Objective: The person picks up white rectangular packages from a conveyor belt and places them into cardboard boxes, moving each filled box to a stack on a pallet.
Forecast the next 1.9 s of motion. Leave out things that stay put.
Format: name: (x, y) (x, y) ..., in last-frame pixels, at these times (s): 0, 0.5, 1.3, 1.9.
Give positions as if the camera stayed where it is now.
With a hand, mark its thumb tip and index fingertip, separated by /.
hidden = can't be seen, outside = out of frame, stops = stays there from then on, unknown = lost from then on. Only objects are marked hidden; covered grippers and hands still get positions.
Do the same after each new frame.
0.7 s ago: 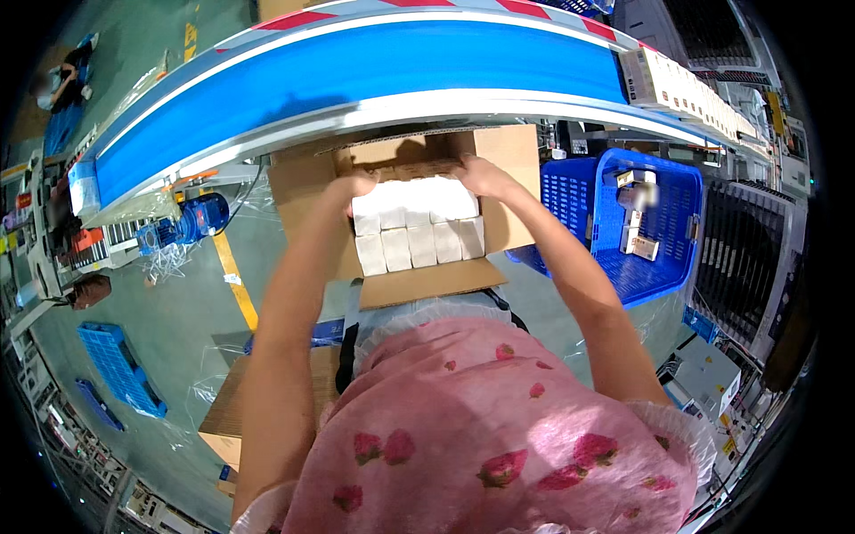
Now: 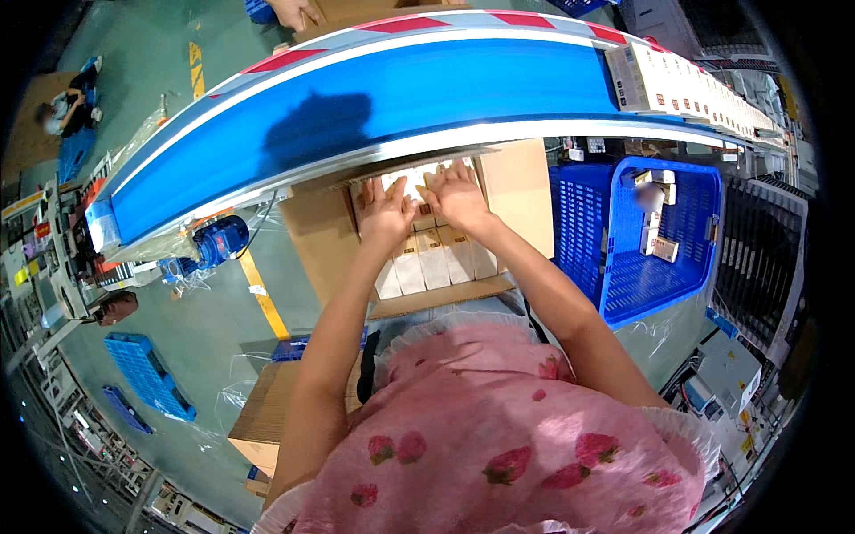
row of white packages: (657, 81) (657, 81) (616, 71) (671, 54)
left hand: (408, 201)/(396, 175) (400, 219)/(385, 212) (497, 119)/(504, 115) (578, 28)/(566, 30)
right hand: (432, 192)/(437, 181) (447, 207)/(458, 202) (650, 87)/(653, 94) (681, 43)/(679, 48)

